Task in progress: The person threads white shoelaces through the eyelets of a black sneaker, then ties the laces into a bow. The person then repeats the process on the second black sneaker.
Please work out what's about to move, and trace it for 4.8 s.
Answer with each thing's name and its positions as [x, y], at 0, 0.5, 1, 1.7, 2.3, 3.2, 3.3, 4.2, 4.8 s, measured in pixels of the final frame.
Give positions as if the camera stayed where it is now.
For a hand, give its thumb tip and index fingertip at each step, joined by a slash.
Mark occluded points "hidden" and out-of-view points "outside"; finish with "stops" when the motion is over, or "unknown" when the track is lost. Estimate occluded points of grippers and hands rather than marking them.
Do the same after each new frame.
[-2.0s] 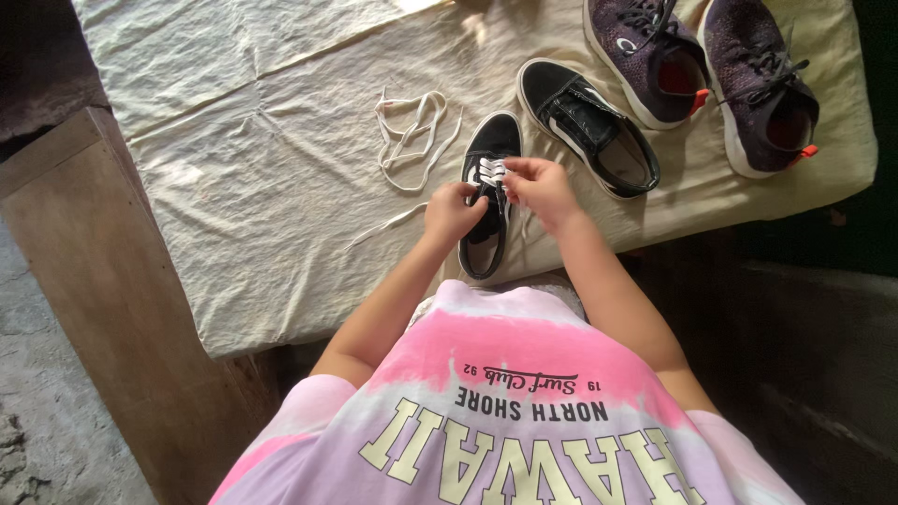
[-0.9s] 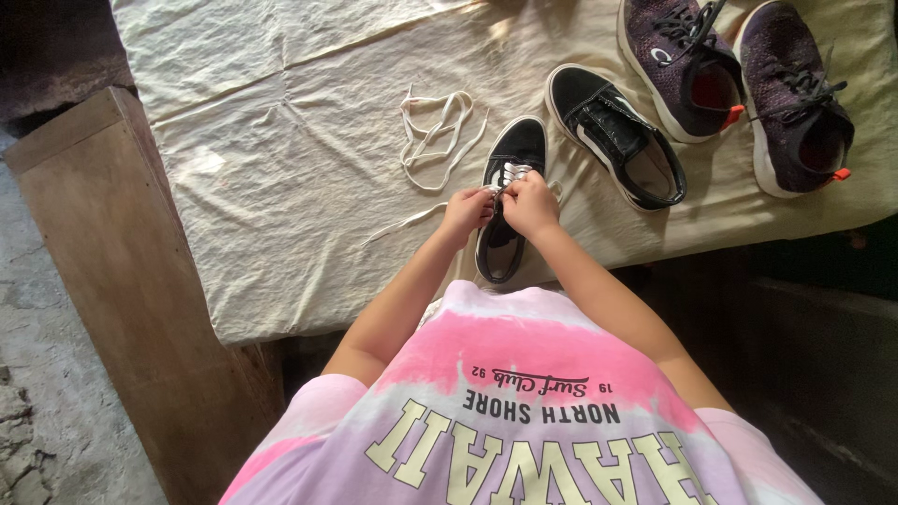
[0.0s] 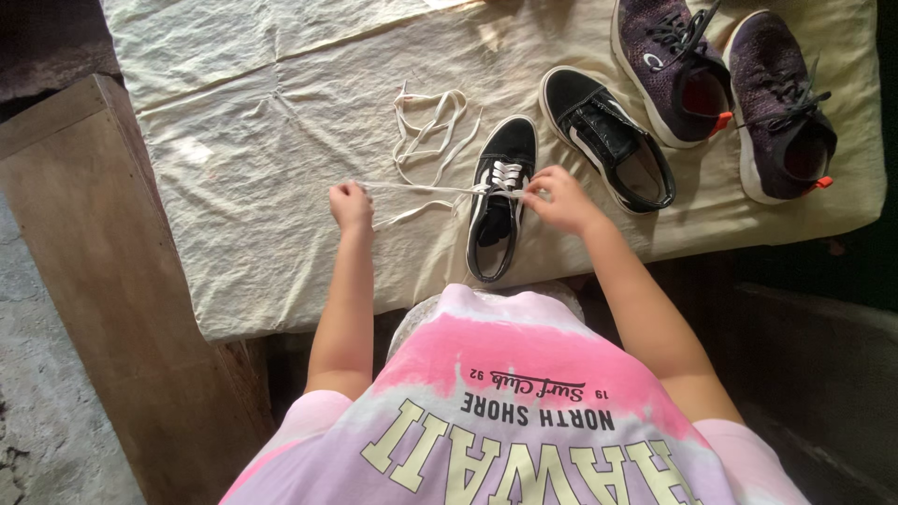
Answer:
white shoelace: [488, 188] [505, 187] [507, 184] [505, 187] [503, 186] [505, 184] [505, 185] [521, 185] [579, 187]
left hand: [353, 180]/[354, 184] [486, 198]/[486, 193] [456, 196]/[461, 196] [474, 202]/[477, 194] [484, 207]/[476, 210] [487, 189]/[480, 203] [482, 186]/[476, 200] [503, 195]/[510, 185] [561, 188]/[567, 192]
right hand: [523, 200]/[528, 195] [508, 219]/[521, 223] [526, 214]/[536, 225] [525, 202]/[531, 194] [523, 204]/[530, 204] [534, 197]/[537, 187] [538, 194]/[540, 183] [594, 175]/[586, 174] [649, 178]/[640, 161]

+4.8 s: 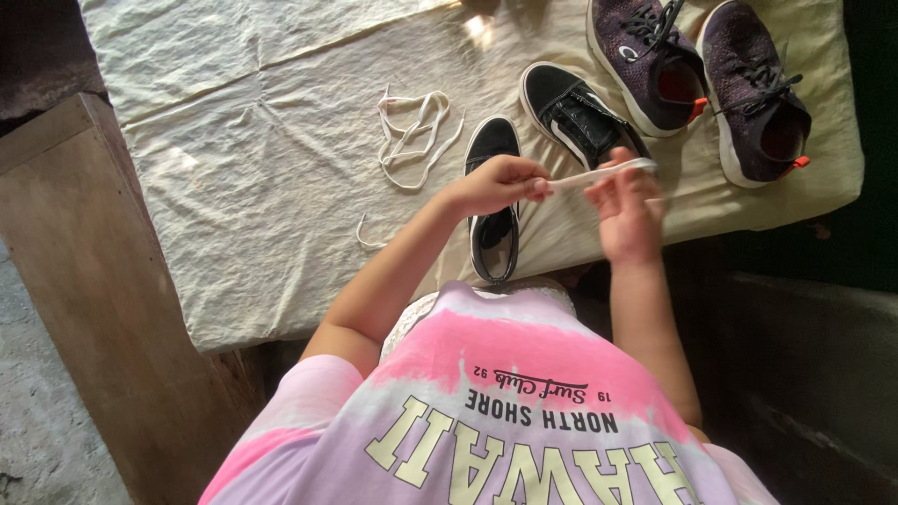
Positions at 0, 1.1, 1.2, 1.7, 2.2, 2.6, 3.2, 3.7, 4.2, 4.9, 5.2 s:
white shoelace: [561, 182] [539, 198] [528, 176] [494, 186] [494, 182] [494, 180] [507, 189] stops
left hand: [544, 184]/[551, 189] [525, 202]/[540, 187] [513, 182]/[524, 174] [496, 206]/[492, 201] [499, 201]/[496, 199] [505, 202]/[501, 200] [494, 165]/[497, 138] [506, 200]/[487, 143] [491, 203]/[483, 161] [475, 196]/[467, 206] [444, 168]/[442, 184]
right hand: [629, 171]/[619, 155] [527, 200]/[523, 183] [536, 190]/[532, 163] [510, 207]/[511, 203] [519, 204]/[513, 202] [519, 201]/[514, 201] [608, 222]/[611, 223] [552, 203]/[552, 193] [602, 219]/[600, 221] [540, 197]/[531, 202] [592, 186]/[587, 200]

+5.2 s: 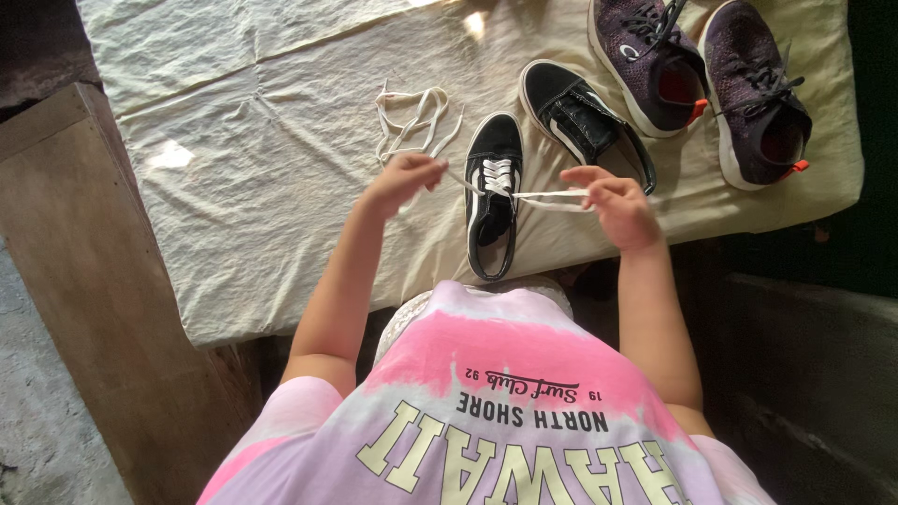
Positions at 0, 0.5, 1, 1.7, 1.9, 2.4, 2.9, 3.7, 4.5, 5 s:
white shoelace: [501, 184] [501, 184] [503, 180] [492, 177] [494, 176] [491, 180] [481, 180] [497, 180] [498, 182] [476, 181]
left hand: [443, 165]/[441, 180] [473, 188]/[460, 176] [486, 204]/[488, 199] [476, 204]/[483, 202] [477, 202]/[483, 203] [461, 195]/[460, 200] [427, 189]/[432, 195] [393, 190]/[381, 175] [470, 207]/[467, 208] [475, 215]/[475, 184]
right hand: [592, 186]/[586, 200] [666, 190]/[663, 174] [540, 183]/[534, 180] [497, 202]/[496, 200] [494, 202]/[492, 196] [496, 202]/[505, 202] [513, 177]/[534, 165] [511, 213]/[526, 211] [513, 204]/[513, 182] [482, 196]/[481, 192]

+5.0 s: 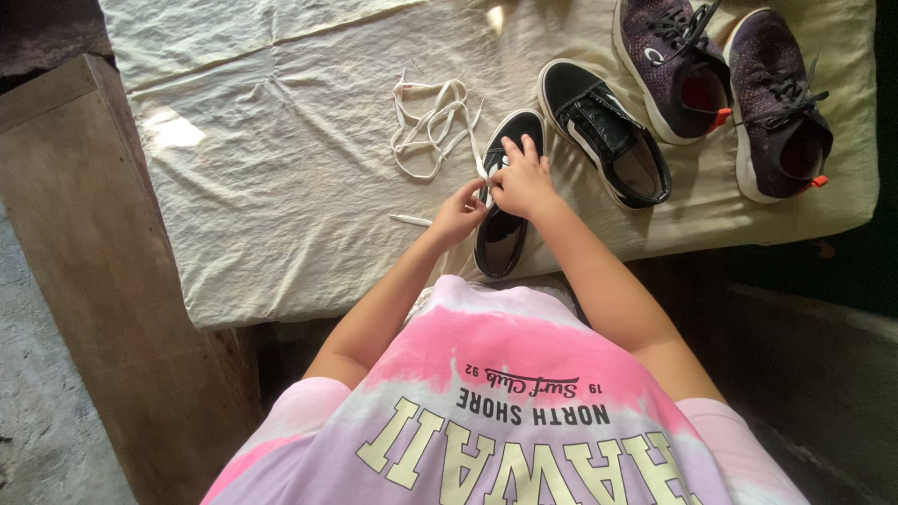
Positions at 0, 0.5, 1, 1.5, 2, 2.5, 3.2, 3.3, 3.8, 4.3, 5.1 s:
white shoelace: [488, 177] [513, 178] [516, 170] [518, 176] [542, 175] [577, 147] [584, 186] [574, 182] [585, 184] [601, 185] [596, 185]
left hand: [485, 211]/[486, 180] [502, 184]/[509, 179] [513, 129]/[525, 131] [558, 119]/[558, 109] [522, 182]/[531, 176] [566, 154]/[573, 154] [572, 193]/[567, 187] [571, 192]/[567, 182] [572, 204]/[580, 173] [577, 192]/[577, 193] [577, 199]/[590, 187]
right hand: [493, 192]/[493, 188] [512, 169]/[511, 164] [558, 148]/[553, 125] [507, 183]/[507, 168] [646, 128]/[617, 140] [630, 160]/[625, 140] [612, 170]/[612, 161] [582, 179]/[580, 178] [617, 168]/[605, 169] [729, 156]/[714, 152] [605, 184]/[604, 183]

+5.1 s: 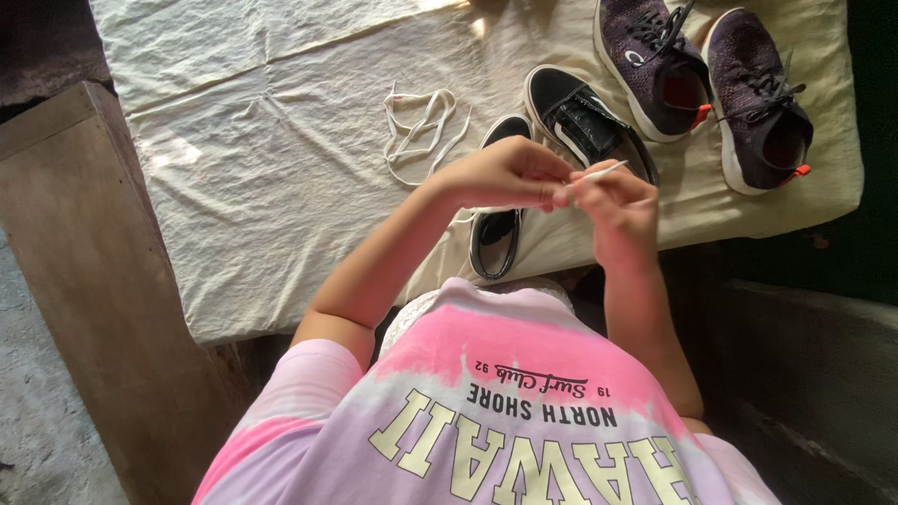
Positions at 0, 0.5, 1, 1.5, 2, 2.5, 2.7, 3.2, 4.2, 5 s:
white shoelace: [578, 181] [508, 176] [506, 177] [503, 178] [503, 178] [504, 191] [506, 186] [500, 184] [504, 183] [507, 188]
left hand: [560, 195]/[573, 184] [509, 193]/[500, 194] [504, 199]/[504, 198] [507, 202]/[505, 200] [507, 190]/[507, 180] [489, 167]/[493, 145] [491, 204]/[490, 164] [491, 217]/[481, 167] [490, 204]/[478, 213] [439, 166]/[433, 147]
right hand: [587, 180]/[585, 179] [507, 214]/[522, 202] [524, 204]/[517, 203] [524, 208]/[517, 205] [532, 201]/[528, 203] [650, 240]/[647, 234] [646, 225]/[667, 214] [523, 212]/[524, 206] [522, 207]/[522, 208] [609, 191]/[600, 209]

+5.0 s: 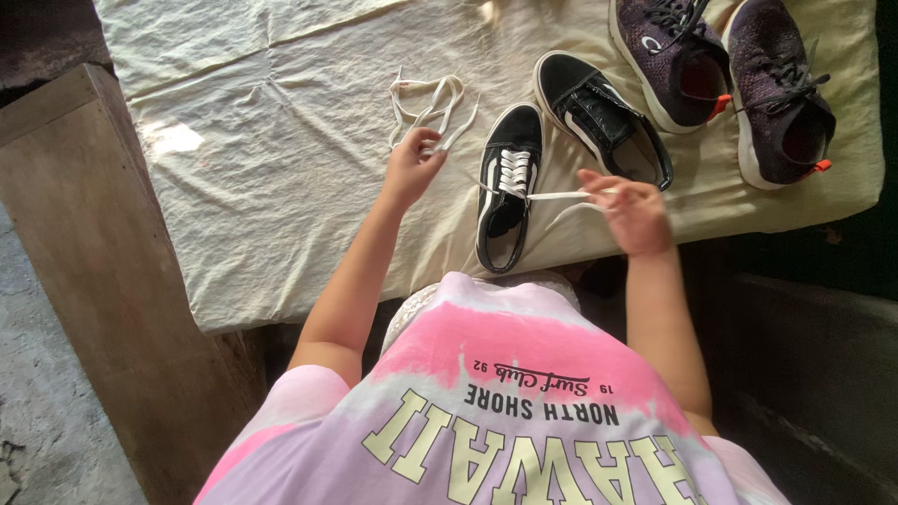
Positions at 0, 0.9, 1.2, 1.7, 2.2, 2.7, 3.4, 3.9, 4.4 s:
white shoelace: [516, 180] [591, 156] [570, 165] [593, 173] [595, 189] [517, 179] [508, 170] [509, 170] [501, 172]
left hand: [447, 156]/[440, 137] [572, 196]/[574, 189] [566, 182]/[572, 166] [576, 197]/[594, 152] [559, 207]/[563, 195] [500, 202]/[488, 195] [482, 199]/[483, 202] [485, 198]/[485, 200] [452, 177]/[450, 177]
right hand: [623, 185]/[612, 203] [701, 177]/[678, 156] [573, 197]/[561, 184] [601, 167]/[588, 164] [740, 150]/[730, 145] [593, 171]/[587, 171] [499, 202]/[498, 198] [496, 202]/[497, 199] [509, 201]/[505, 184]

